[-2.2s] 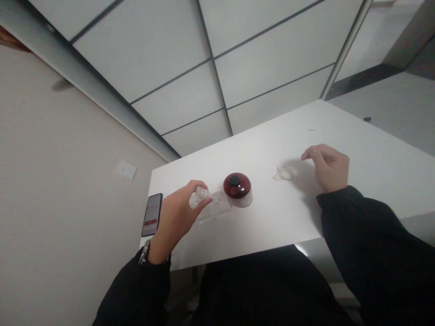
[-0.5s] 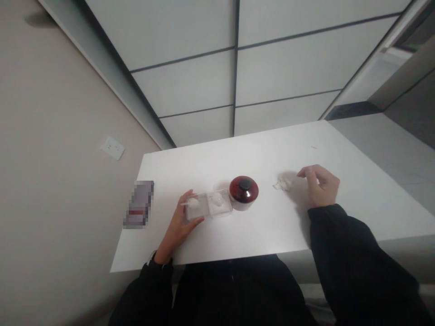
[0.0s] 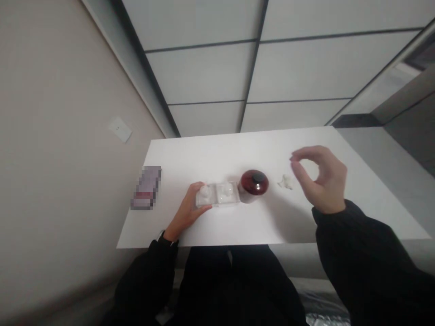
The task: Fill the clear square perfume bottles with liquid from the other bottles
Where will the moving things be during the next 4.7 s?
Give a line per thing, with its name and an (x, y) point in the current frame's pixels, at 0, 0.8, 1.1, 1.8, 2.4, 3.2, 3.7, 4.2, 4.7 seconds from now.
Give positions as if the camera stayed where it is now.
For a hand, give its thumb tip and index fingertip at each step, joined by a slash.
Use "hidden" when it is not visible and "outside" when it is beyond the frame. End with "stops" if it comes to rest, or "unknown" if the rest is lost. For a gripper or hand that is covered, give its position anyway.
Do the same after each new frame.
left hand: (211, 206)/(203, 187) (215, 209)/(201, 188) (205, 197)/(206, 188) (208, 197)/(206, 190) (210, 198)/(208, 186) (211, 198)/(208, 189) (211, 197)/(210, 189) (222, 202)/(211, 187) (219, 201)/(209, 187)
right hand: (291, 162)/(290, 158) (233, 278)/(230, 286) (233, 212)/(235, 197) (226, 208)/(231, 201) (233, 197)/(231, 191) (231, 192)/(231, 187) (231, 192)/(232, 192) (233, 195)/(233, 185) (229, 187)/(227, 186)

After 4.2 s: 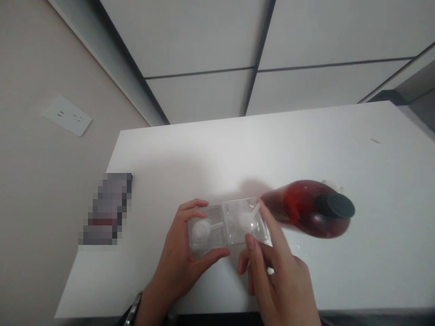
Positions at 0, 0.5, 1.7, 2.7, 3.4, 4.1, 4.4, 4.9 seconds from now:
clear square bottle: (207, 230) (206, 228) (209, 205) (212, 207) (208, 200) (202, 205) (200, 206) (206, 199)
white pump dispenser top: (202, 228) (202, 228) (202, 228) (202, 228) (202, 228) (200, 214) (200, 208) (199, 199)
round amber bottle: (308, 209) (308, 209) (280, 184) (292, 168) stops
left hand: (227, 247)/(206, 217) (222, 242)/(203, 215) (222, 198)/(197, 168) (214, 200)/(202, 171) (223, 208)/(196, 171) (218, 209)/(204, 189) (214, 206)/(205, 190) (220, 209)/(201, 186)
right hand: (250, 238)/(247, 212) (240, 222)/(235, 210) (271, 203)/(279, 169) (247, 189)/(243, 194) (230, 209)/(217, 176) (194, 211)/(183, 204) (195, 216)/(179, 202) (203, 205)/(193, 194)

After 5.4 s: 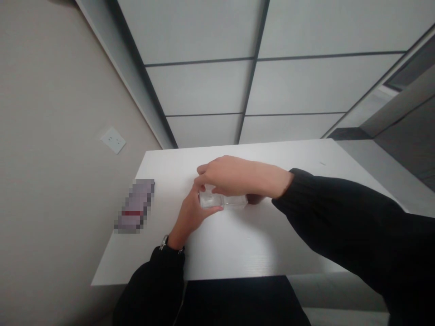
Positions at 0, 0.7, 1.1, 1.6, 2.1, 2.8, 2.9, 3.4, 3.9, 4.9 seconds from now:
clear square bottle: (211, 199) (211, 197) (210, 198) (211, 201) (217, 208) stops
white pump dispenser top: (209, 189) (216, 182) (228, 164) (222, 172) (221, 173) stops
white pump dispenser top: (234, 191) (234, 191) (234, 191) (234, 191) (234, 191) (236, 201) (236, 202) (232, 203) (231, 206) (240, 203)
left hand: (219, 207)/(204, 190) (220, 207)/(206, 187) (218, 209)/(206, 188) (217, 214)/(206, 191) (227, 216)/(225, 177) (231, 221)/(225, 185) stops
right hand: (211, 189)/(203, 191) (218, 184)/(211, 185) (230, 167)/(225, 163) (225, 176)/(222, 173) (243, 175)/(239, 175) (236, 208)/(242, 196) (238, 204)/(237, 198) (234, 205)/(228, 199) (237, 202)/(229, 201) (246, 197)/(234, 202)

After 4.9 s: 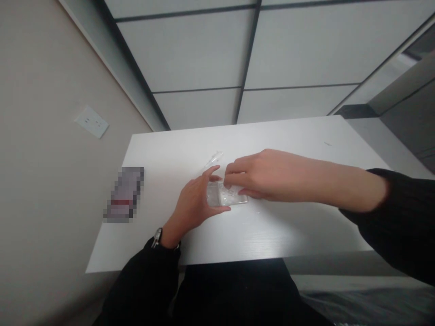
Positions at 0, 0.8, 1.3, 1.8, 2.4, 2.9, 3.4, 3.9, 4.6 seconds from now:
white pump dispenser top: (235, 189) (248, 170) (234, 157) (229, 166) stops
round amber bottle: (258, 167) (258, 167) (258, 167) (258, 167) (267, 183) (268, 186) (269, 186) (276, 182) (276, 182)
small black bottle cap: (262, 154) (262, 154) (262, 154) (262, 154) hidden hidden (293, 162) (253, 150) (256, 152)
left hand: (226, 206)/(219, 167) (223, 208)/(219, 170) (223, 217)/(220, 178) (222, 213)/(221, 176) (280, 175)/(294, 171) (294, 169)/(280, 165) (303, 160)/(266, 167) (248, 158)/(254, 156) (251, 158)/(258, 157)
right hand: (240, 183)/(227, 189) (249, 178)/(244, 182) (233, 156)/(234, 155) (245, 155)/(244, 155) (268, 193)/(267, 159) (265, 196)/(264, 166) (268, 199)/(268, 164) (272, 201)/(273, 165) (269, 210)/(277, 160)

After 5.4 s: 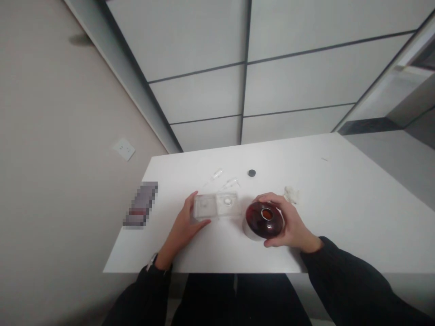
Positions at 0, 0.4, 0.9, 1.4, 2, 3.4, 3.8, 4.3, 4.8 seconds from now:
clear square bottle: (205, 207) (199, 222) (218, 234) (221, 226) (231, 226) (231, 223) (230, 224) (231, 224) (233, 220)
round amber bottle: (263, 221) (256, 224) (258, 228) (259, 229) stops
left hand: (208, 220)/(197, 194) (203, 236)/(192, 208) (213, 254)/(206, 211) (225, 243)/(223, 202) (230, 241)/(234, 198) (230, 233)/(238, 195) (221, 234)/(238, 194) (231, 252)/(241, 195) (234, 235)/(235, 197)
right hand: (262, 248)/(258, 201) (261, 255)/(250, 205) (261, 264)/(248, 210) (259, 265)/(248, 211) (259, 263)/(248, 209) (260, 263)/(248, 209) (258, 266)/(247, 209) (260, 266)/(249, 209) (258, 263)/(248, 210)

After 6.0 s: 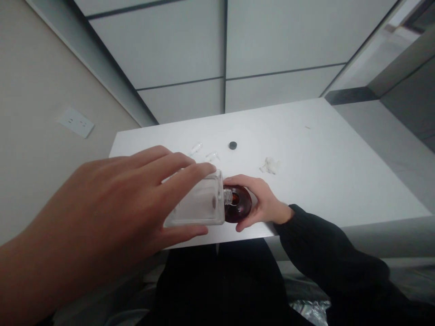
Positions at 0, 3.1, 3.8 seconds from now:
clear square bottle: (194, 199) (201, 198) (203, 195)
left hand: (201, 211)/(203, 171) (205, 217)/(216, 178) (207, 210)/(220, 183)

